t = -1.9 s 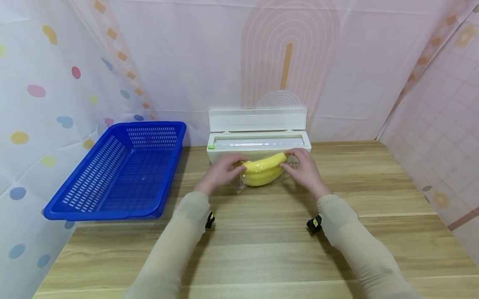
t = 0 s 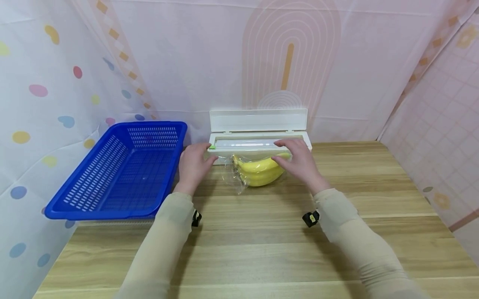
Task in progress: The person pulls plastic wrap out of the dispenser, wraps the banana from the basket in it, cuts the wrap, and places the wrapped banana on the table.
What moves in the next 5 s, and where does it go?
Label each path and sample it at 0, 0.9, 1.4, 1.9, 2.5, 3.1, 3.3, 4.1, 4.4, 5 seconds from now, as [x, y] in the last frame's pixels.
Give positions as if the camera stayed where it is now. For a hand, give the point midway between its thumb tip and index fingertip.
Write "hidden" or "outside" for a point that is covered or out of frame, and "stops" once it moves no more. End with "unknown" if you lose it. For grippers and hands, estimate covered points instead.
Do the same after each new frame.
right hand: [262, 151] [245, 155] [239, 157] [227, 156] [219, 150] [211, 145] [210, 144] [204, 140] [204, 141] [203, 146]

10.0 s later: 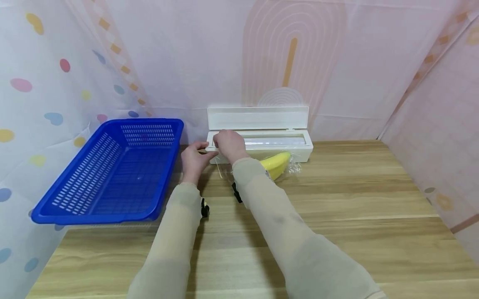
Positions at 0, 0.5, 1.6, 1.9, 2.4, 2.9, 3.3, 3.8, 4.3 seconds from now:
right hand: [209, 147] [214, 147] [227, 147] [232, 147] [235, 147] [239, 146] [242, 146] [245, 146] [246, 146]

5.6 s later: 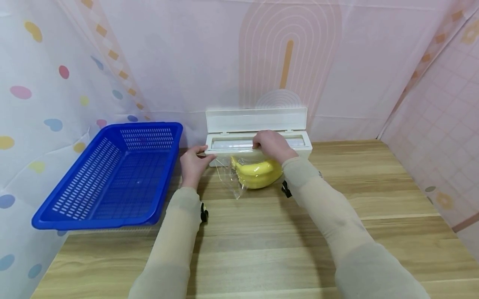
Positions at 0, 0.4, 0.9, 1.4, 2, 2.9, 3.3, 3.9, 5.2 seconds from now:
right hand: [246, 148] [247, 148] [247, 148] [249, 148] [258, 148] [267, 148] [269, 147] [273, 147] [281, 147]

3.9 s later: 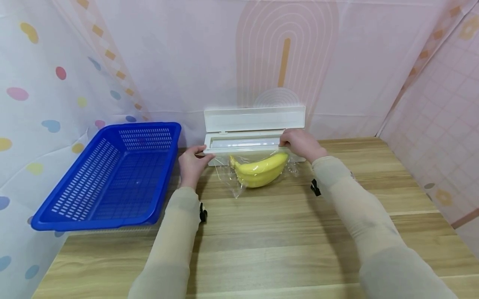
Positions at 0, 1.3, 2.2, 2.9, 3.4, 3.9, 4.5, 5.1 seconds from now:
left hand: [200, 150] [200, 150] [201, 150] [202, 150] [201, 150] [201, 150] [202, 149] [205, 160]
right hand: [271, 146] [280, 146] [289, 146] [295, 145] [294, 145] [293, 146] [292, 143] [284, 144]

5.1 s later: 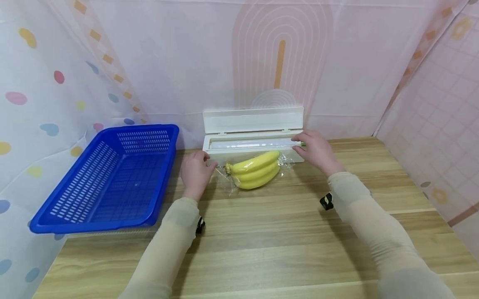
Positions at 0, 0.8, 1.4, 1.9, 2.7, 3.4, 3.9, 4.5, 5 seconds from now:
clear plastic wrap sheet: [252, 168] [253, 167] [257, 169] [258, 171] [257, 170] [258, 171] [258, 172] [258, 175] [259, 176]
left hand: [202, 161] [204, 161] [221, 168] [220, 167] [219, 163] [213, 165] [208, 166] [211, 178] [211, 182]
right hand: [281, 145] [277, 151] [278, 156] [280, 158] [281, 158] [282, 157] [285, 156] [284, 163] [288, 166]

